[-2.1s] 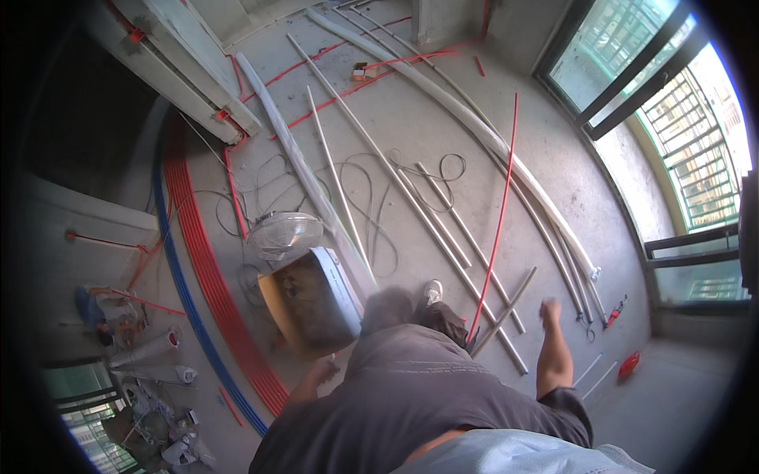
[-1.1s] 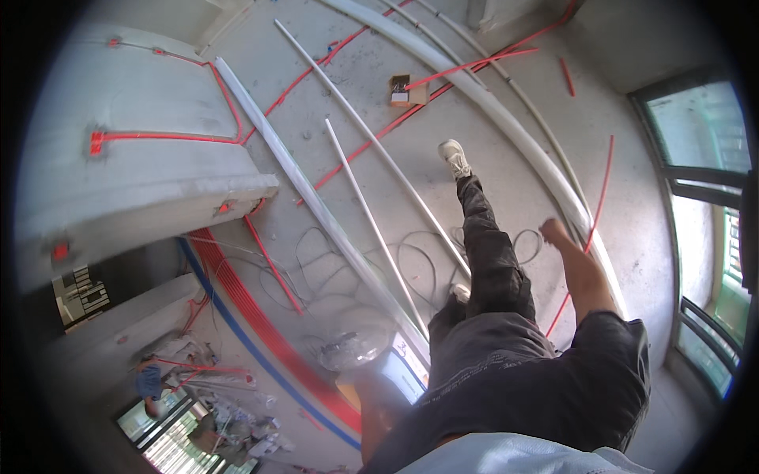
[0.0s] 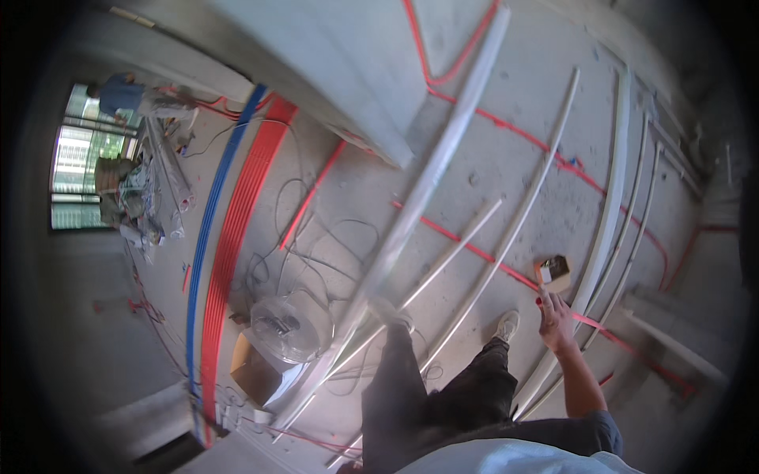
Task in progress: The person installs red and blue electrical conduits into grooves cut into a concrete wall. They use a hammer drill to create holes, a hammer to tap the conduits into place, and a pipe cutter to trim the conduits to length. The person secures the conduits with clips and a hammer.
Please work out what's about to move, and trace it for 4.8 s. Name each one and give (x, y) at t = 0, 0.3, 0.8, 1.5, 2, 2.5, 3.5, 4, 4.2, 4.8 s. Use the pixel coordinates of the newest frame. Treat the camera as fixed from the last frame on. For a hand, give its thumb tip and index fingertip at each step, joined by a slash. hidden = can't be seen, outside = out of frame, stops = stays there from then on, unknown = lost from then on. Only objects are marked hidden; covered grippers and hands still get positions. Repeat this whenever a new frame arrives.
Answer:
long red conduit pipe: (578, 318) (334, 207) (162, 85) (245, 67) (185, 137) (151, 230) (123, 279) (124, 290) (118, 327) (107, 331)
left hand: (363, 407)/(364, 410) (286, 356)/(290, 353) (318, 379)/(313, 376) (240, 316)/(245, 317) (220, 315)/(223, 316) (165, 299)/(163, 298) (149, 335)/(150, 340) (123, 335)/(123, 334) (113, 334)/(113, 332) (109, 323)/(109, 322)
right hand: (547, 308)/(542, 287) (239, 154)/(205, 81) unknown

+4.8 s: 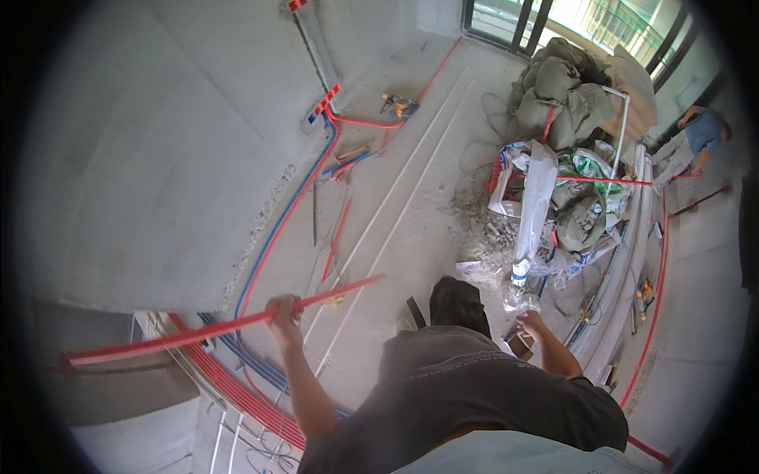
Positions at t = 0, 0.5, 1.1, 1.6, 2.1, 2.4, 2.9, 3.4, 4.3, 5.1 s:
long red conduit pipe: (247, 321) (279, 94) (310, 59) (345, 143) (345, 190) (341, 178) (353, 168) (338, 98) stops
orange and grey hammer drill: (401, 107) (401, 107) (401, 107) (401, 107) (409, 107) (408, 106) (401, 98) (379, 75) (356, 67) (351, 65)
left hand: (286, 299)/(290, 300) (303, 147)/(305, 154) (331, 111)/(324, 114) (372, 168)/(366, 174) (391, 202)/(391, 208) (385, 199)/(385, 205) (364, 190)/(362, 196) (351, 100)/(348, 105) (336, 65)/(337, 64) (329, 67)/(333, 67)
right hand: (515, 318)/(517, 319) (484, 197)/(485, 199) (474, 122)/(479, 127) (431, 103)/(434, 106) (421, 116)/(423, 119) (422, 112)/(429, 111) (418, 106)/(417, 106) (388, 81)/(387, 79) (370, 74)/(370, 70) (365, 77)/(365, 72)

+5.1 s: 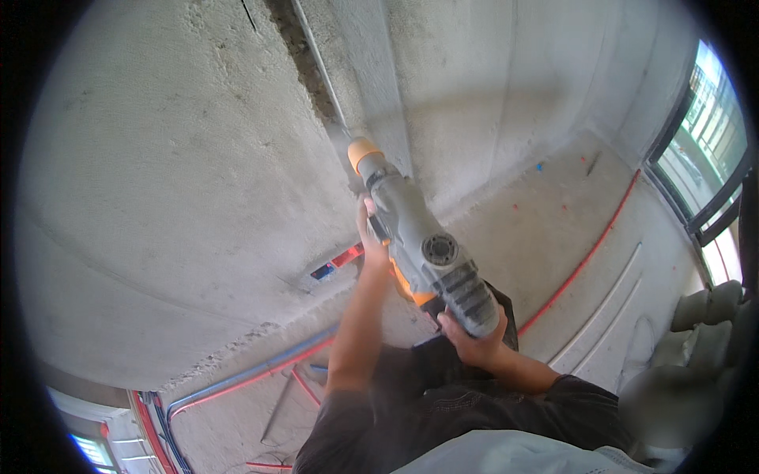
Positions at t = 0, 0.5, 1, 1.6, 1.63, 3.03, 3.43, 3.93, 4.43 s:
orange and grey hammer drill: (421, 239) (417, 236) (426, 228) (423, 221) (421, 221) (522, 319) (521, 303) stops
bunch of small green wall plugs: (402, 374) (402, 374) (402, 374) (402, 374) (402, 374) (402, 374) (410, 371) (421, 367) (427, 351)
left hand: (366, 198)/(383, 198) (357, 198)/(378, 194) (364, 187)/(379, 193) (357, 183)/(376, 186) (357, 183)/(376, 187) (507, 306)/(494, 301) (406, 370)/(404, 367) (424, 368)/(421, 360) (432, 353)/(425, 342)
right hand: (440, 323)/(450, 302) (433, 320)/(440, 300) (446, 310)/(455, 291) (443, 299)/(452, 274) (443, 298)/(451, 273) (552, 323)/(548, 321) (477, 343)/(476, 336) (422, 360)/(421, 362) (429, 350)/(426, 351)

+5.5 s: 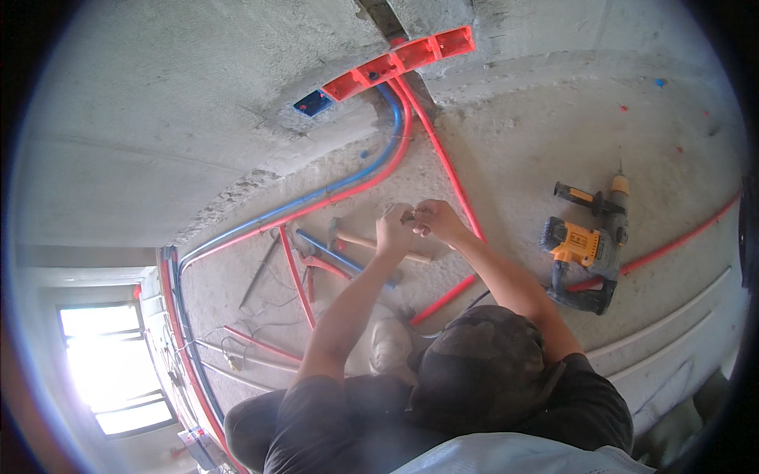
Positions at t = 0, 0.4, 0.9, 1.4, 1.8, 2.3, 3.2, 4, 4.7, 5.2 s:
wooden-handled hammer: (366, 243) (366, 243) (367, 248) (513, 225) (504, 226) (503, 228) (502, 52) (513, 196) (506, 230) (521, 216)
bunch of small green wall plugs: (414, 218) (409, 228) (435, 197) (442, 183) stops
left hand: (413, 221)/(410, 209) (415, 232)/(411, 220) (381, 238)/(359, 237) (426, 250)/(426, 244) (373, 118)/(375, 111) outside outside (484, 137)/(489, 134) (598, 145)/(600, 141) outside
right hand: (416, 217)/(415, 222) (414, 224)/(411, 220) (440, 203)/(448, 181) (499, 224)/(506, 220) (498, 241)/(498, 246) (497, 247)/(502, 248) (498, 128)/(501, 100) (510, 235)/(521, 231) (499, 253)/(507, 244) (515, 250)/(530, 246)

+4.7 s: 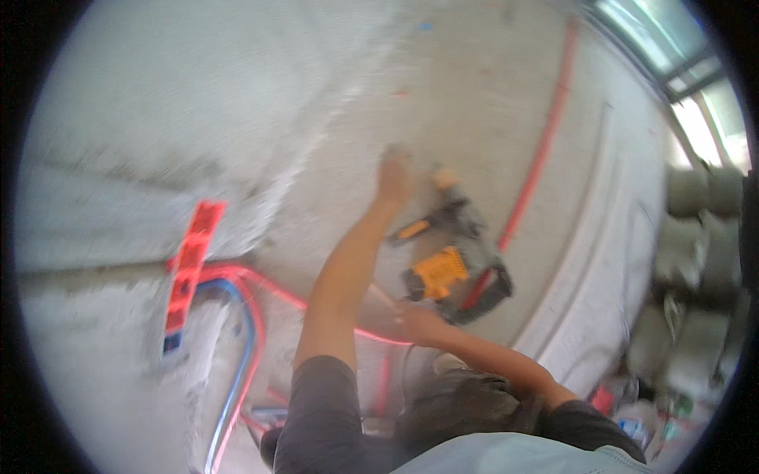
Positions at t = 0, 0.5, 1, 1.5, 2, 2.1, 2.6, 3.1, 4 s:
wooden-handled hammer: (385, 299) (392, 267) (388, 268) (392, 272) (397, 264) (406, 248) (406, 251) (383, 269) (109, 153)
right hand: (395, 319)/(397, 304) (409, 297)/(419, 282) (400, 297)/(410, 281) (403, 303)/(414, 288) (416, 294)/(426, 284) (425, 280)/(435, 270) (423, 283)/(433, 275) (407, 308)/(411, 293) (107, 297)/(98, 269)

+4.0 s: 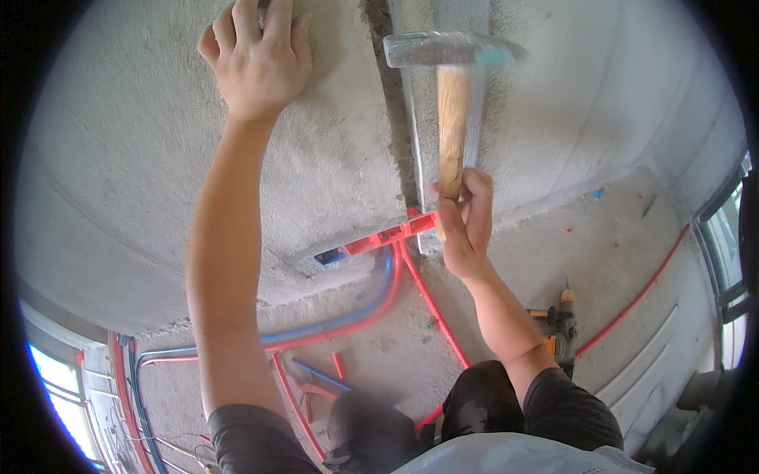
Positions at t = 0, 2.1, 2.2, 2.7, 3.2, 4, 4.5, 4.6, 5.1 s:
long red conduit pipe: (299, 409) (299, 409) (299, 409) (299, 426) (277, 392) (394, 266) (430, 160) (426, 152) (427, 148)
wooden-handled hammer: (452, 124) (474, 318) (466, 348) (434, 368) (451, 362) stops
right hand: (441, 195)/(439, 175) (487, 342)/(493, 334) (485, 369)/(492, 359) (455, 394)/(450, 380) (436, 408)/(437, 405) (425, 256)/(418, 250) (403, 218)/(400, 208) (400, 215)/(396, 206) (398, 212)/(395, 211)

